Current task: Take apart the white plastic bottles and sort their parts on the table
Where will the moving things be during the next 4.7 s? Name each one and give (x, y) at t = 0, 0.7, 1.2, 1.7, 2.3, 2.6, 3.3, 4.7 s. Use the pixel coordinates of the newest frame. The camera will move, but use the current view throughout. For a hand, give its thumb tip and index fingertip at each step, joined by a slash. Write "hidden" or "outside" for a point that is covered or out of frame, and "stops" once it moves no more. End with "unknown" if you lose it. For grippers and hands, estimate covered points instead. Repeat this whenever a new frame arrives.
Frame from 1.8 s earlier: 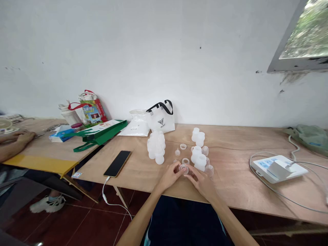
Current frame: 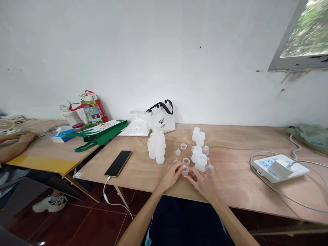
left hand: (186, 167)/(184, 173) (185, 164)/(183, 172) (185, 165)/(182, 172) (184, 164)/(183, 171) (184, 165)/(183, 170) (183, 164)/(183, 171) (185, 166)/(183, 171) (186, 167)/(189, 166)
right hand: (186, 175)/(186, 170) (188, 172)/(187, 169) (188, 174)/(184, 166) (187, 173)/(185, 166) (187, 173)/(185, 168) (188, 172)/(186, 167) (189, 171)/(186, 165) (191, 170)/(188, 167)

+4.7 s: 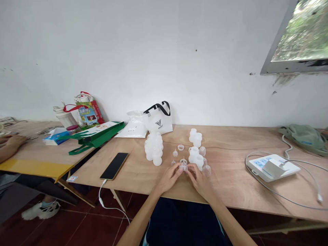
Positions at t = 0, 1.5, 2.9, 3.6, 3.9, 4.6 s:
clear bottle nipple with screw collar: (183, 167) (176, 160) (174, 162) (172, 165) stops
white plastic bottle body: (198, 162) (192, 170) (188, 171) stops
left hand: (183, 168)/(186, 167) (175, 161)/(173, 153) (182, 169)/(177, 153) (183, 170)/(178, 162) (183, 169)/(180, 164) (182, 172)/(180, 160)
right hand: (188, 171)/(185, 168) (189, 172)/(193, 161) (185, 175)/(187, 165) stops

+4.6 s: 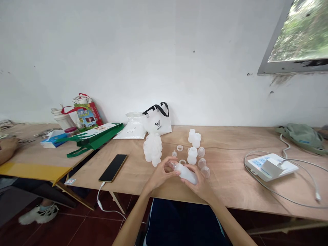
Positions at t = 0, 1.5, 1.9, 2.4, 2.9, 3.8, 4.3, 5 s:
clear bottle nipple with screw collar: (174, 166) (187, 159) (201, 159) (188, 164) (188, 159) (181, 165) (181, 167) (146, 149)
white plastic bottle body: (186, 174) (188, 172) (208, 171) (196, 175) (192, 172) (192, 172) (194, 174) (158, 161)
clear dome bottle cap: (206, 172) hidden hidden hidden (182, 176) (174, 165) (177, 167) (142, 145)
left hand: (181, 173)/(179, 161) (185, 176)/(183, 157) (167, 159)/(177, 154) (173, 163)/(177, 152) (186, 181)/(187, 172) (179, 165)/(176, 163) (182, 173)/(179, 164) (149, 153)/(137, 142)
right hand: (183, 179)/(184, 166) (186, 174)/(187, 165) (205, 171)/(206, 166) (192, 176)/(193, 173) (189, 172)/(188, 165) (190, 174)/(187, 163) (189, 177)/(186, 169) (191, 168)/(186, 162)

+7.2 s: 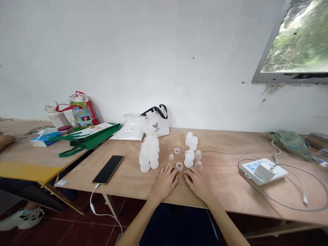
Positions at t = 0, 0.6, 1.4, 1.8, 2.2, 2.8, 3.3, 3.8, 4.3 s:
clear bottle nipple: (169, 165) hidden hidden hidden hidden hidden hidden (180, 172) (182, 174)
left hand: (177, 176)/(180, 174) (177, 176)/(180, 174) (177, 177)/(180, 174) (177, 177)/(180, 174) (177, 177)/(180, 174) (177, 176)/(180, 175) (171, 172)/(174, 168) (174, 175)/(184, 168) (176, 173)/(180, 166)
right hand: (186, 175)/(185, 177) (185, 175)/(184, 176) (185, 175)/(184, 176) (186, 175)/(184, 176) (185, 175)/(184, 176) (185, 175)/(184, 176) (185, 175)/(184, 176) (185, 176)/(183, 166) (184, 177)/(182, 173)

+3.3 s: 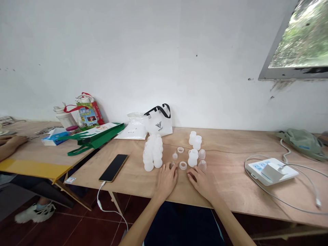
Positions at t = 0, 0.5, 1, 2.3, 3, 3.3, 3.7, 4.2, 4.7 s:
translucent screw collar ring: (183, 165) (183, 165) (183, 166) (181, 171) (184, 169) (186, 170) (184, 171) (185, 173) (185, 174)
left hand: (174, 171)/(178, 167) (178, 174)/(187, 167) (180, 172)/(184, 165) (181, 173)/(183, 172) (183, 168)/(187, 166) (188, 173)/(189, 168) (184, 169)/(187, 168) (185, 171)/(188, 170) (185, 172)/(187, 173)
right hand: (189, 174)/(188, 175) (189, 175)/(187, 165) (188, 177)/(186, 172) (190, 173)/(189, 173) (189, 174)/(189, 175) (189, 173)/(190, 173) (188, 172)/(187, 171) (189, 174)/(190, 175) (187, 175)/(189, 178)

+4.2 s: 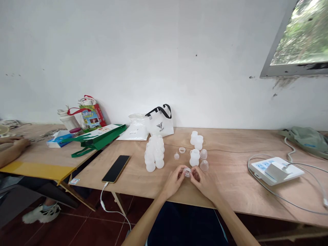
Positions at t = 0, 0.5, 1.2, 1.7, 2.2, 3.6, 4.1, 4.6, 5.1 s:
clear bottle nipple: (187, 174) (187, 175) (187, 175) (186, 175) (183, 173) (183, 169) (185, 172) (184, 166) (185, 170)
left hand: (186, 172)/(190, 170) (187, 172)/(189, 173) (189, 173)/(189, 172) (188, 174)/(187, 174) (183, 175)/(185, 171) (183, 172)/(182, 171) (183, 169)/(182, 176) (183, 168)/(184, 170) (185, 174)/(185, 167)
right hand: (190, 174)/(192, 175) (189, 175)/(191, 178) (189, 174)/(191, 177) (189, 174)/(190, 178) (186, 178)/(188, 178) (187, 175)/(187, 175) (188, 173)/(187, 173) (189, 173)/(187, 169) (203, 165)/(204, 154)

